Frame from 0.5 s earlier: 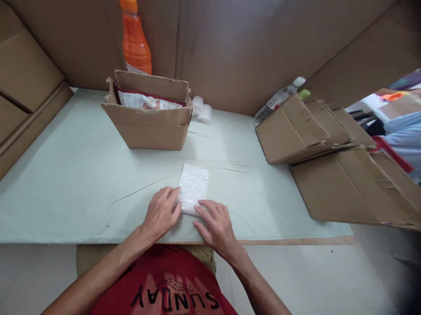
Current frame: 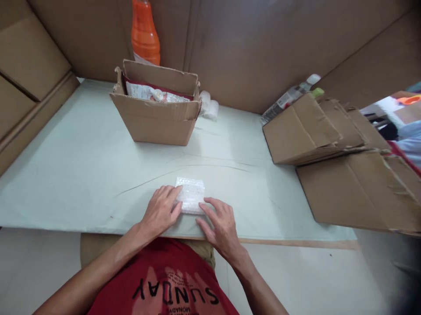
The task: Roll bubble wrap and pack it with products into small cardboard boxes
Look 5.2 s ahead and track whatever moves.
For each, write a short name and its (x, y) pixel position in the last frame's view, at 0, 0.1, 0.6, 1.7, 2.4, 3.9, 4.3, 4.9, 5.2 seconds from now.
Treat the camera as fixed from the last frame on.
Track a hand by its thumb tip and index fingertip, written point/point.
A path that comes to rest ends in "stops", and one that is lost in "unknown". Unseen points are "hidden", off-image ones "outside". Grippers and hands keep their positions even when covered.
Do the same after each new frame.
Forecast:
bubble wrap strip: (190, 196) (190, 194) (180, 201) (191, 98) (138, 151) hidden hidden hidden hidden
cardboard box with snack pouches: (157, 110) (157, 110) (157, 110) (146, 137) (142, 142) (74, 71) (81, 80) stops
cardboard box with white carton: (297, 130) (297, 130) (297, 130) (297, 130) (297, 130) (297, 130) (297, 130) (297, 130) (306, 133)
left hand: (179, 200)/(183, 188) (179, 197)/(181, 185) (177, 203)/(171, 179) (125, 167)/(138, 152) unknown
right hand: (199, 216)/(197, 204) (195, 213)/(192, 202) (189, 211)/(189, 195) (199, 117)/(201, 120) (183, 125)/(180, 120) (103, 106)/(102, 89) (98, 114)/(101, 106) (164, 186)/(163, 178) (310, 134)/(320, 122)

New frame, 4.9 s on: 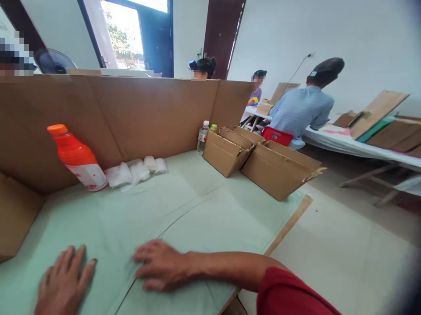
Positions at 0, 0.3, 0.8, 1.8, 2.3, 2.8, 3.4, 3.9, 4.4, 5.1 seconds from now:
cardboard box with white carton: (225, 153) (222, 153) (215, 168) (116, 223) (122, 221) (112, 222) (110, 222) (117, 219) (120, 217) (104, 209)
bubble wrap strip: (150, 164) (150, 164) (150, 164) (150, 164) (150, 164) (150, 164) (158, 165) (181, 153) (206, 162) (194, 184)
left hand: (101, 269)/(90, 244) (174, 280)/(175, 254) (172, 275)/(166, 250) (114, 248)/(98, 252) (113, 251)/(99, 249) (111, 252)/(97, 253) (110, 253)/(98, 255) (111, 252)/(99, 253) (109, 253)/(92, 249) (103, 241)/(87, 243)
right hand: (144, 279)/(139, 269) (222, 155)/(221, 147) (222, 168)/(222, 168) (175, 229)/(163, 212) (152, 165)/(146, 162) (197, 187)/(194, 184) (161, 167)/(156, 165) (190, 145)/(189, 144) (213, 142)/(214, 142) (155, 211)/(148, 197)

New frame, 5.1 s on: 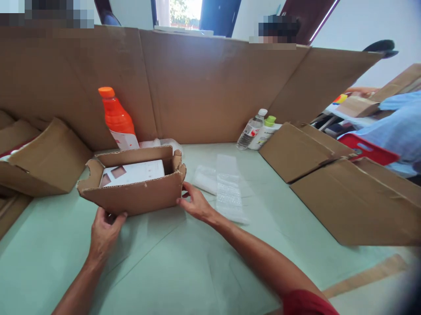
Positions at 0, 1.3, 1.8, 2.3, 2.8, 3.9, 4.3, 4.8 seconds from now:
bubble wrap strip: (229, 187) (228, 188) (229, 195) (213, 241) (213, 226) (216, 245) (214, 251) (212, 247)
right hand: (179, 201)/(175, 184) (235, 199)/(229, 194) (229, 226)/(223, 221) (219, 306)/(208, 268) (216, 254)/(215, 238) (225, 287)/(220, 274) (221, 286)/(214, 274) (219, 283)/(213, 269)

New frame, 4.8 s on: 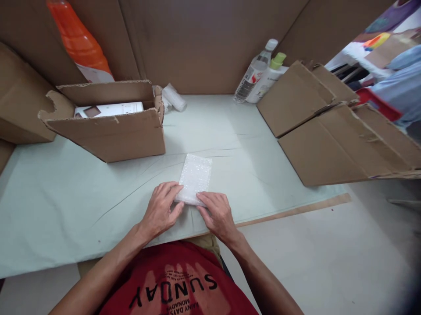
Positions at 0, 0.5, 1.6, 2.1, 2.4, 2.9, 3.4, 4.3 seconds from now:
cardboard box with white carton: (109, 123) (109, 123) (109, 123) (109, 123) (111, 117) (109, 116) (109, 117) (19, 168)
bubble wrap strip: (194, 179) (191, 187) (179, 205) (167, 154) (140, 82) (143, 104) stops
left hand: (180, 200)/(183, 188) (177, 194)/(178, 183) (178, 215)/(183, 196) (121, 173)/(115, 147) (84, 132)/(79, 106) (87, 138)/(88, 123) (81, 151)/(39, 127) (47, 217)/(15, 215)
right hand: (199, 205)/(195, 197) (196, 208)/(194, 197) (189, 203)/(189, 191) (184, 151)/(182, 144) (153, 71)/(158, 64) (152, 105)/(153, 110) (168, 89)/(168, 86) (83, 148)/(80, 138)

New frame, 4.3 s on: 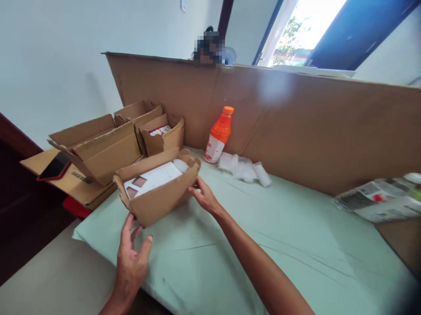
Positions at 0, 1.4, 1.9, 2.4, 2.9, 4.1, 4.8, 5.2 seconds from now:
cardboard box with white carton: (158, 186) (151, 173) stops
cardboard box with purple-edged white packs: outside outside hidden outside (336, 301) (234, 207) (232, 200) (231, 198)
bubble wrap sheet: (262, 174) (262, 174) (262, 174) (262, 174) (262, 174) (262, 174) (318, 268) (316, 271)
left hand: (149, 231)/(133, 214) (172, 231)/(170, 211) (221, 292)/(236, 285) outside (216, 277)/(212, 246) (211, 219)/(203, 212) (213, 219)/(206, 206) (214, 219)/(207, 207)
right hand: (189, 189)/(188, 179) (170, 269)/(168, 257) outside unknown

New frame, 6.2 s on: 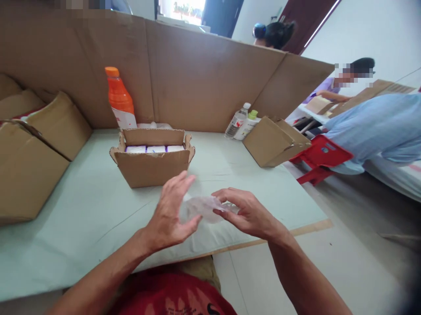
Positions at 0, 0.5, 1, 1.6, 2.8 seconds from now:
cardboard box with purple-edged white packs: (153, 158) (153, 158) (153, 158) (160, 159) (162, 159)
bubble wrap sheet: (205, 209) (173, 213) (172, 210) stops
left hand: (193, 211)/(193, 178) (143, 216)/(146, 207) (151, 221)/(160, 218) (136, 181)/(127, 167) (149, 215)/(142, 206)
right hand: (216, 206)/(216, 207) (208, 200)/(211, 202) (181, 217)/(176, 211) (187, 176)/(186, 166) (207, 207)/(208, 193)

